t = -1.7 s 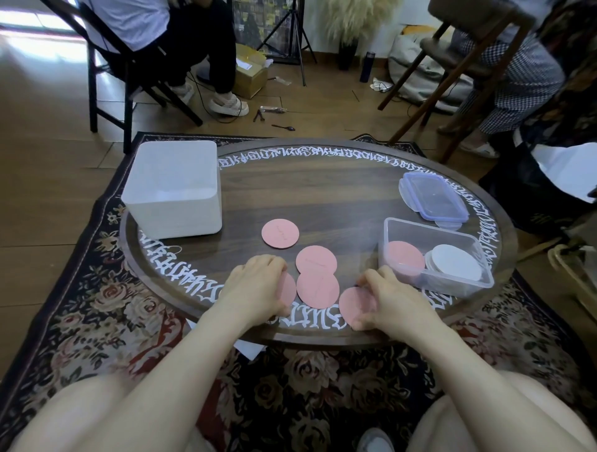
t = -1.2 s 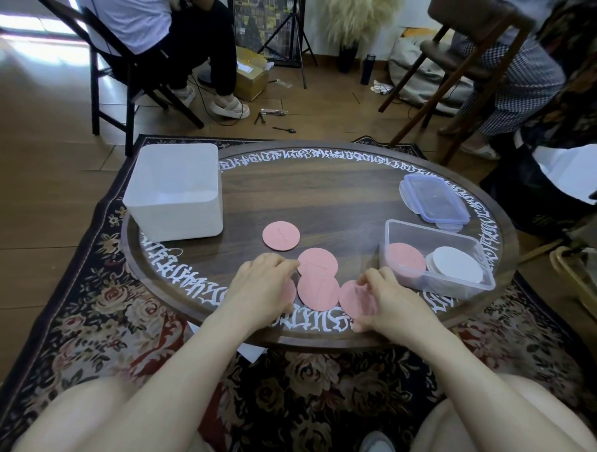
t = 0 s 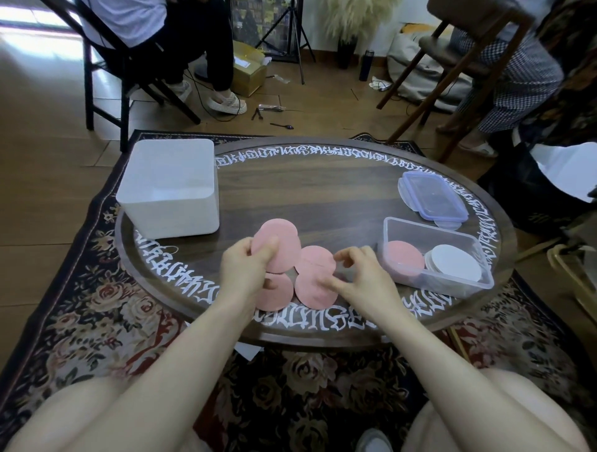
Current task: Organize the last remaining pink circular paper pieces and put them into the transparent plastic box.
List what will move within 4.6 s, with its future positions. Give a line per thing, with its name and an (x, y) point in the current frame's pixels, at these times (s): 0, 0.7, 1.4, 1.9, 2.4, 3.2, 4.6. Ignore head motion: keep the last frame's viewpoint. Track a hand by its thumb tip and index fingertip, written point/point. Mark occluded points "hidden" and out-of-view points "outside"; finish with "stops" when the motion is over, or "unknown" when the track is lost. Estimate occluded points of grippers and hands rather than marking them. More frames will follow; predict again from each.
pink paper disc: (278, 250) (281, 254) (257, 238) hidden hidden hidden hidden
pink paper disc: (315, 290) (318, 269) (278, 252) (293, 258) (295, 259) (312, 255) (321, 276)
pink paper disc: (315, 260) (317, 265) (318, 271) (338, 296) (335, 292) (334, 270) hidden
left hand: (275, 238)/(275, 249) (273, 256)/(283, 253) (259, 246)/(266, 245) (273, 253)/(281, 249) (276, 253)/(284, 247) (312, 264)/(313, 250) (309, 268)/(308, 267)
right hand: (317, 281)/(333, 262) (337, 269)/(344, 265) (318, 297)/(316, 280) (327, 316)/(341, 276) (327, 315)/(350, 289) (330, 271)/(332, 269) (332, 282)/(333, 276)

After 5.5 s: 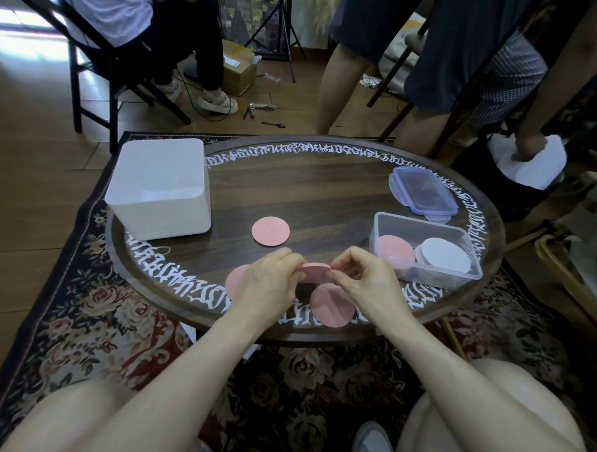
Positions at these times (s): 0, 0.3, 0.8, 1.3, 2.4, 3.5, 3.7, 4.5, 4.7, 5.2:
pink paper disc: (315, 272) (314, 274) (350, 247) (404, 243) (396, 248) stops
pink paper disc: (332, 305) (332, 305) (332, 305) (332, 305) (331, 304) (304, 262) (273, 248) (255, 242) stops
left hand: (306, 262)/(305, 258) (304, 265)/(303, 264) (325, 269)/(328, 248) (322, 304)/(327, 275) (308, 286)/(308, 259) (299, 252)/(295, 263) (265, 237)/(266, 251) (249, 245)/(252, 238) stops
right hand: (328, 273)/(335, 274) (328, 276)/(331, 273) (364, 248)/(373, 239) (414, 237)/(421, 234) (325, 320)/(334, 283) (336, 261)/(332, 254) (323, 275)/(316, 273) (293, 315)/(270, 297) (295, 316)/(272, 299) (306, 306)/(295, 302)

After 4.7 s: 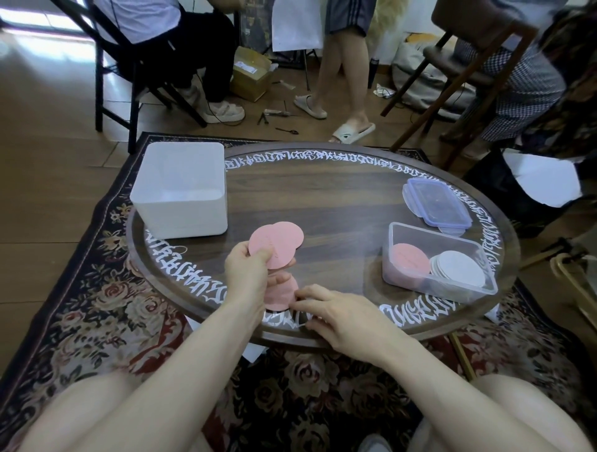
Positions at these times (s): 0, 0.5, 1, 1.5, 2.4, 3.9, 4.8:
pink paper disc: (271, 247) (271, 247) (268, 249) (264, 250) (264, 230) (295, 259) (331, 282)
pink paper disc: (280, 292) (291, 294) (309, 295) (315, 302) (269, 233) hidden hidden
pink paper disc: hidden (273, 291) (273, 291) (273, 291) (273, 291) (355, 289) hidden
left hand: (265, 250)/(268, 244) (264, 251)/(267, 244) (261, 253)/(266, 249) (257, 252)/(259, 246) (262, 229)/(256, 227) (280, 243)/(283, 247) (325, 277)/(313, 271)
right hand: (307, 322)/(285, 303) (318, 311)/(307, 307) (307, 306)/(312, 273) (308, 313)/(330, 286) (310, 276)/(306, 275) (356, 280)/(372, 287) (337, 283)/(345, 285)

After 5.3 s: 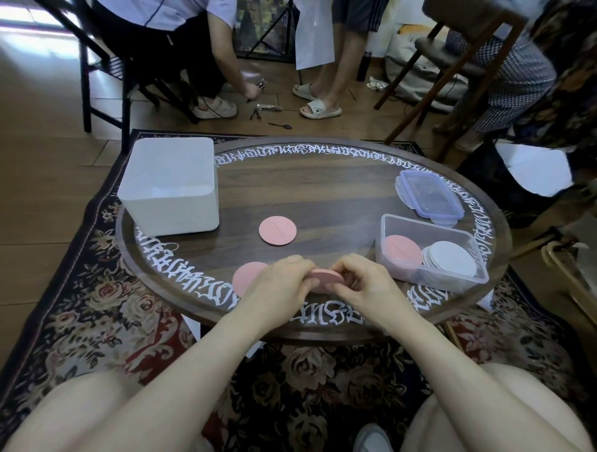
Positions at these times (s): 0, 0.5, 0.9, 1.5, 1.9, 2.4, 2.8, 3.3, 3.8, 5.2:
pink paper disc: (324, 279) (321, 279) (320, 281) (382, 240) (416, 244) (409, 248) (335, 229) stops
pink paper disc: (248, 279) (248, 279) (248, 279) (248, 279) (248, 279) (248, 279) (248, 279) (255, 283) (262, 288) (317, 266)
transparent plastic box: (432, 253) (432, 253) (432, 253) (432, 253) (432, 253) (432, 253) (426, 249) (365, 239) (362, 235) (362, 235)
left hand: (318, 275)/(316, 272) (311, 275)/(306, 275) (311, 278)/(307, 282) (366, 251)/(367, 240) (374, 268)/(373, 241) (395, 288)/(388, 250) (392, 289)/(382, 251) (295, 265)/(298, 238) (264, 283)/(252, 265) (299, 235)/(276, 223)
right hand: (326, 286)/(331, 281) (335, 284)/(339, 280) (331, 285)/(341, 280) (397, 243)/(401, 237) (427, 246)/(432, 243) (420, 245)/(421, 243) (397, 268)/(394, 265) (336, 256)/(326, 250) (286, 296)/(291, 262) (316, 263)/(311, 264)

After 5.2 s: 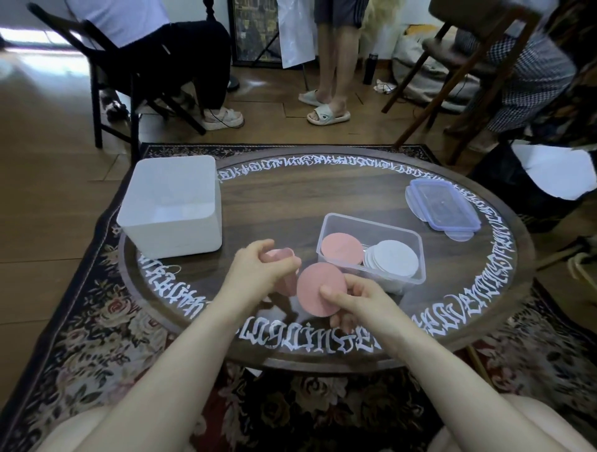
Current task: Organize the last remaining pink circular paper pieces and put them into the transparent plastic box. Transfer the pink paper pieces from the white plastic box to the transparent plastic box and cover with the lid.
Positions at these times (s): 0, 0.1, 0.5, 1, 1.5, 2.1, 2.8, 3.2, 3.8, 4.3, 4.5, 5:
pink paper disc: (322, 289) (317, 295) (324, 297) (330, 302) (330, 305) (324, 310) (322, 348) (327, 345) (365, 254) (335, 261) (320, 266) (320, 266)
pink paper disc: (276, 255) (276, 255) (276, 255) (280, 273) (284, 280) (303, 297) hidden hidden hidden hidden hidden hidden
transparent plastic box: (370, 253) (370, 253) (370, 253) (370, 253) (370, 253) (370, 253) (370, 253) (370, 253) (364, 260) (369, 257) (366, 259) (358, 253)
left hand: (301, 259)/(278, 243) (310, 265)/(302, 269) (302, 266)/(310, 282) (281, 271)/(265, 252) (293, 283)/(268, 261) (296, 275)/(304, 282) (320, 317)/(319, 308) (319, 318)/(317, 312) (321, 262)/(310, 235) (327, 272)/(321, 242) (324, 272)/(325, 234) (319, 259)/(322, 248)
right hand: (320, 288)/(315, 287) (314, 294)/(310, 293) (322, 295)/(319, 285) (330, 298)/(320, 287) (331, 300)/(327, 294) (331, 294)/(327, 295) (330, 325)/(333, 315) (332, 327)/(334, 321) (372, 240)/(385, 225) (344, 247)/(353, 242) (354, 252)/(359, 245) (385, 272)/(392, 271)

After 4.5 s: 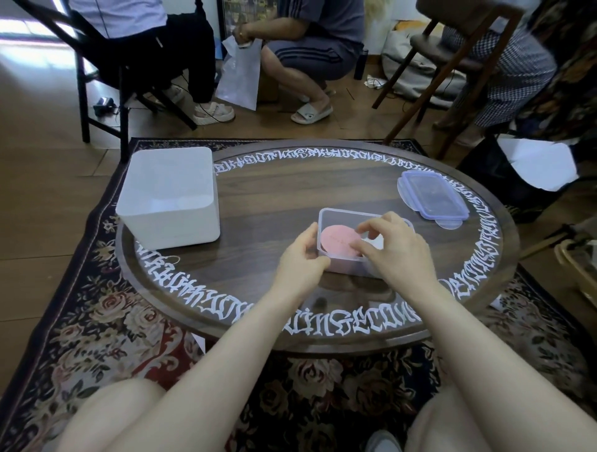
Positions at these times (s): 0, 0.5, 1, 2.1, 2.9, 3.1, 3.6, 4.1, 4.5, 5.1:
transparent plastic box: (364, 244) (356, 239) (348, 231) (349, 242) stops
white plastic box: (171, 198) (171, 198) (171, 195) (251, 238) (287, 261) (289, 262) (288, 261) (253, 236) (255, 235) (259, 237)
white paper disc: hidden hidden hidden (243, 218) (267, 235) (273, 238) (257, 249) (376, 211) (370, 225) hidden
left hand: (324, 258)/(324, 221) (318, 246)/(320, 235) (183, 210)/(186, 201) (209, 210)/(201, 189) (244, 243)/(244, 203) (246, 244)/(246, 204) (243, 242)/(242, 207) (206, 222)/(200, 199) (211, 219)/(204, 195) (217, 221)/(211, 192)
right hand: (352, 238)/(356, 232) (381, 258)/(388, 256) (375, 245)/(378, 241) (286, 293)/(290, 279) (281, 253)/(281, 210) (265, 252)/(277, 212) (270, 249)/(279, 239) (397, 208)/(397, 199) (392, 224)/(388, 213) (344, 219)/(335, 212)

